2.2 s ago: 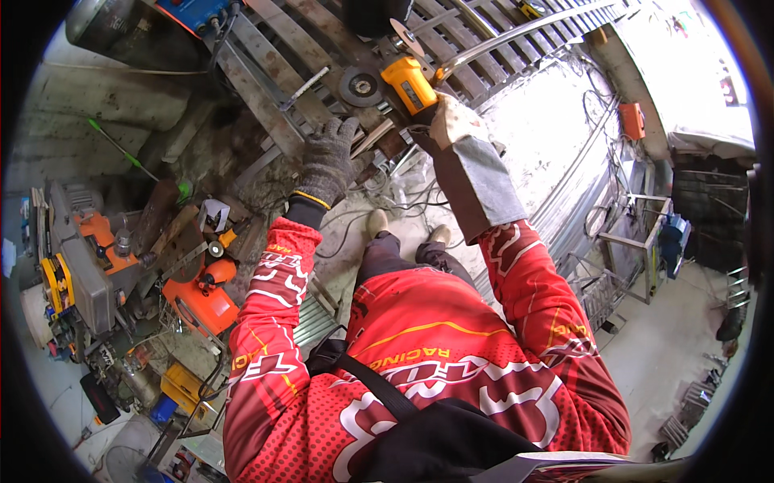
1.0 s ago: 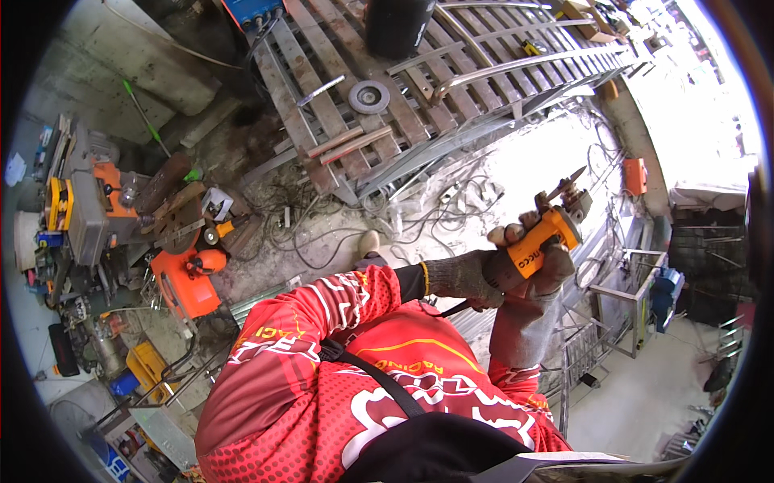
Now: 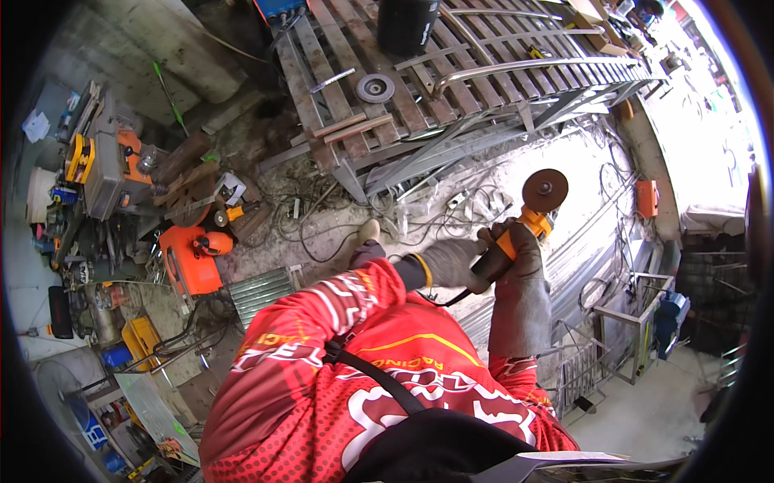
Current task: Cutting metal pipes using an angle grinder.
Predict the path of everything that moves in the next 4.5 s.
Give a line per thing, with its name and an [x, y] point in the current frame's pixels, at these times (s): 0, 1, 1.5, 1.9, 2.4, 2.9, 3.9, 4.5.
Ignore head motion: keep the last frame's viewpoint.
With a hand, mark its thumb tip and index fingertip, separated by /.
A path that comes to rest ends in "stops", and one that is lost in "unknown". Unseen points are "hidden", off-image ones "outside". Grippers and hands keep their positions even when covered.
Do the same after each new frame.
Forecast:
orange angle grinder: [522, 233] [472, 190] [453, 171] stops
short steel pipe: [358, 128] [386, 128] stops
left hand: [480, 268]/[476, 245] [388, 148]/[383, 140] [391, 149]/[388, 140] stops
right hand: [514, 226]/[511, 223] [457, 197]/[471, 169] [440, 183]/[454, 149] [436, 177]/[453, 144] [436, 179]/[450, 145] [436, 182]/[452, 146] [433, 180]/[449, 145] [429, 177]/[449, 146]

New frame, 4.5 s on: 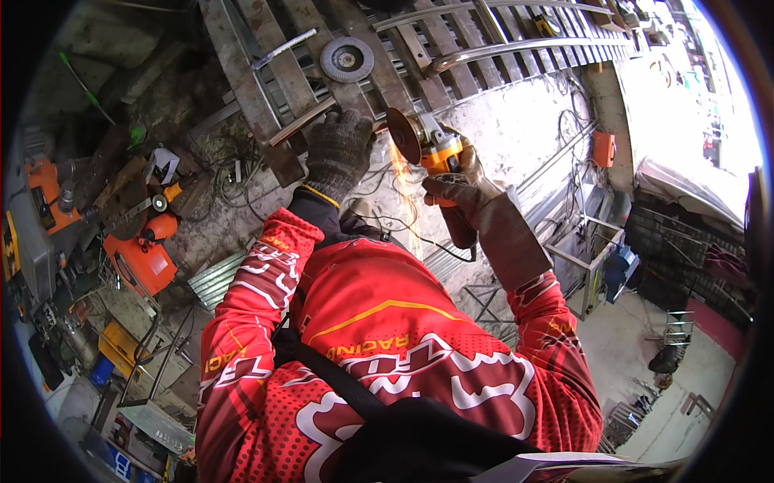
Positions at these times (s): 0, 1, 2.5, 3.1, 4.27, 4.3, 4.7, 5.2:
right hand: [422, 181]/[440, 132] [424, 170]/[437, 132] [438, 142]/[433, 136] [444, 133]/[432, 134] [441, 138]/[429, 136] [442, 139]/[429, 137] [445, 134]/[432, 139] [441, 140]/[429, 143]

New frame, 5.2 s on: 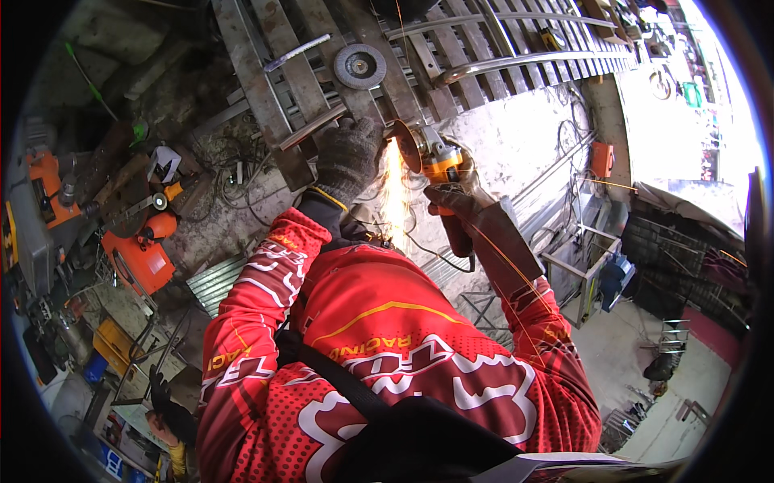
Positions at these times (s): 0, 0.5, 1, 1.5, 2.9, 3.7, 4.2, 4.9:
orange angle grinder: [443, 173] [440, 173] [441, 173] [441, 174] [436, 160] [436, 174] [448, 198] [441, 217]
short steel pipe: [385, 134] [381, 135] [383, 135] [385, 134] [382, 132] [386, 133] [387, 155] [392, 175]
left hand: [373, 147]/[375, 133] [371, 146]/[375, 132] [370, 148]/[377, 131] [367, 147]/[377, 130] [380, 144]/[378, 129] [376, 144]/[378, 135] [384, 160]/[385, 149] [385, 179]/[386, 164]
right hand: [447, 149]/[436, 151] [446, 146]/[433, 146] [434, 163]/[439, 146] [444, 153]/[438, 146] [451, 137]/[432, 141] [420, 191]/[440, 149] [437, 201]/[453, 163] [466, 182]/[442, 185]

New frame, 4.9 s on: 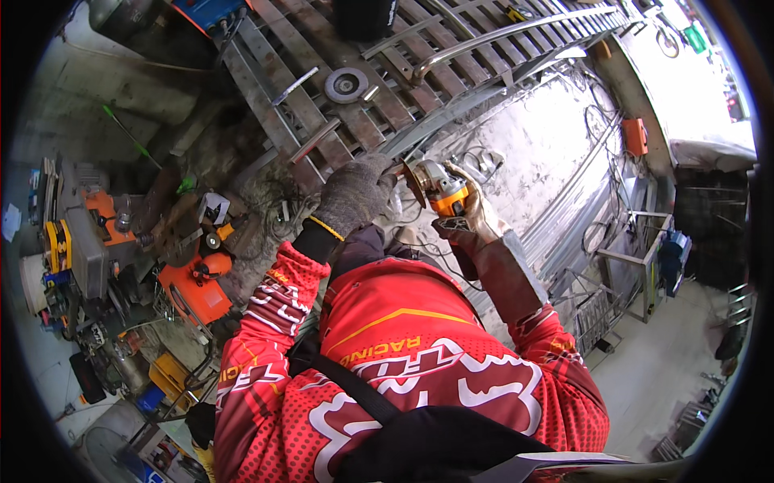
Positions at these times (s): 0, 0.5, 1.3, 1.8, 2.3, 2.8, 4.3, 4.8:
orange angle grinder: [449, 204] [447, 203] [442, 201] [443, 198] [459, 204] [500, 236] stops
short steel pipe: [392, 171] [392, 164] [382, 163] [383, 173] [408, 166] [472, 179] [482, 188] [480, 188]
left hand: [386, 175]/[386, 163] [383, 169]/[385, 157] [388, 168]/[382, 156] [376, 178]/[380, 169] [406, 176]/[400, 168] [465, 186]/[460, 182] [473, 190]/[472, 191] [475, 190]/[473, 182]
right hand: [464, 165]/[444, 174] [433, 219]/[443, 177] [427, 222]/[432, 183] [430, 217]/[433, 183] [446, 221]/[447, 194] [486, 248]/[481, 233] [497, 248]/[492, 238] [489, 248]/[485, 239]

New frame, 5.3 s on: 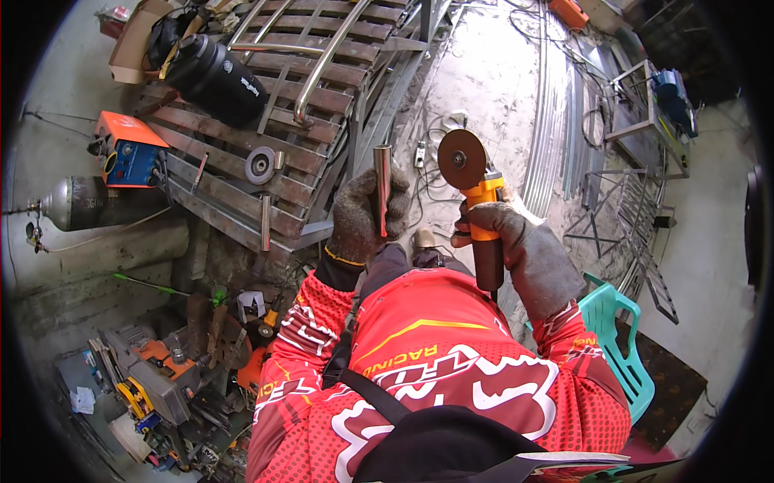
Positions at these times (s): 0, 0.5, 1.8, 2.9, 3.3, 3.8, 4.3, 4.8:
orange angle grinder: [483, 199] [480, 201] [473, 201] [461, 205] stops
short steel pipe: [382, 191] [386, 191] [389, 190] [406, 184] [402, 184] [393, 193] [402, 186] [400, 187]
left hand: [364, 171]/[399, 180] [368, 172]/[401, 177] [384, 198]/[391, 178] [401, 193]/[404, 194] [405, 196]/[398, 191] [390, 188]/[400, 193] [398, 197]/[403, 196] [404, 197]/[397, 192]
right hand: [470, 215]/[466, 206] [469, 220]/[464, 211] [459, 216]/[455, 208] [451, 222]/[446, 205] stops

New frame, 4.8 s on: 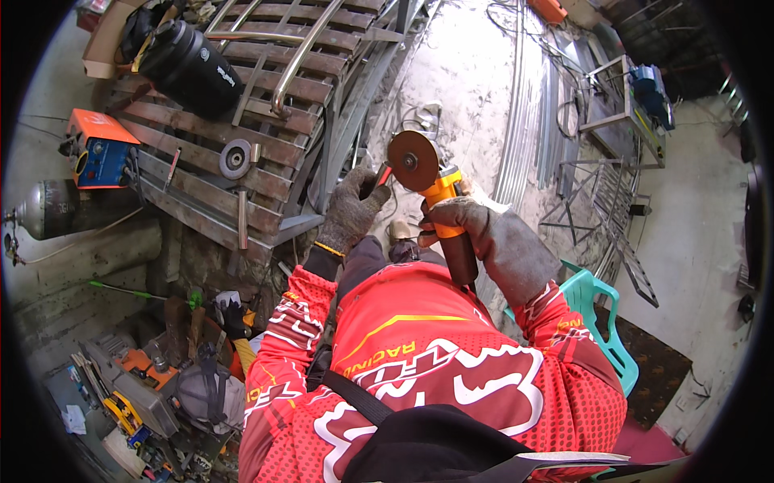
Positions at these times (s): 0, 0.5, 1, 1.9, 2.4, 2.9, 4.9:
short steel pipe: [382, 178] [377, 183] [380, 176] [373, 175] [216, 211] [214, 221] [214, 221]
short steel pipe: [243, 220] [243, 220] [243, 220] [243, 220] [243, 220] [246, 213] [380, 175]
left hand: [387, 188]/[379, 183] [374, 185]/[377, 193] [380, 187]/[375, 183] [377, 184]/[370, 171] [225, 213]/[213, 205] [254, 222]/[239, 217] [376, 191]/[374, 177]
right hand: [430, 215]/[425, 198] [431, 216]/[425, 199] [429, 215]/[424, 202] [435, 208]/[430, 191] [442, 191]/[438, 166] [436, 190]/[434, 167] [430, 211]/[422, 191]

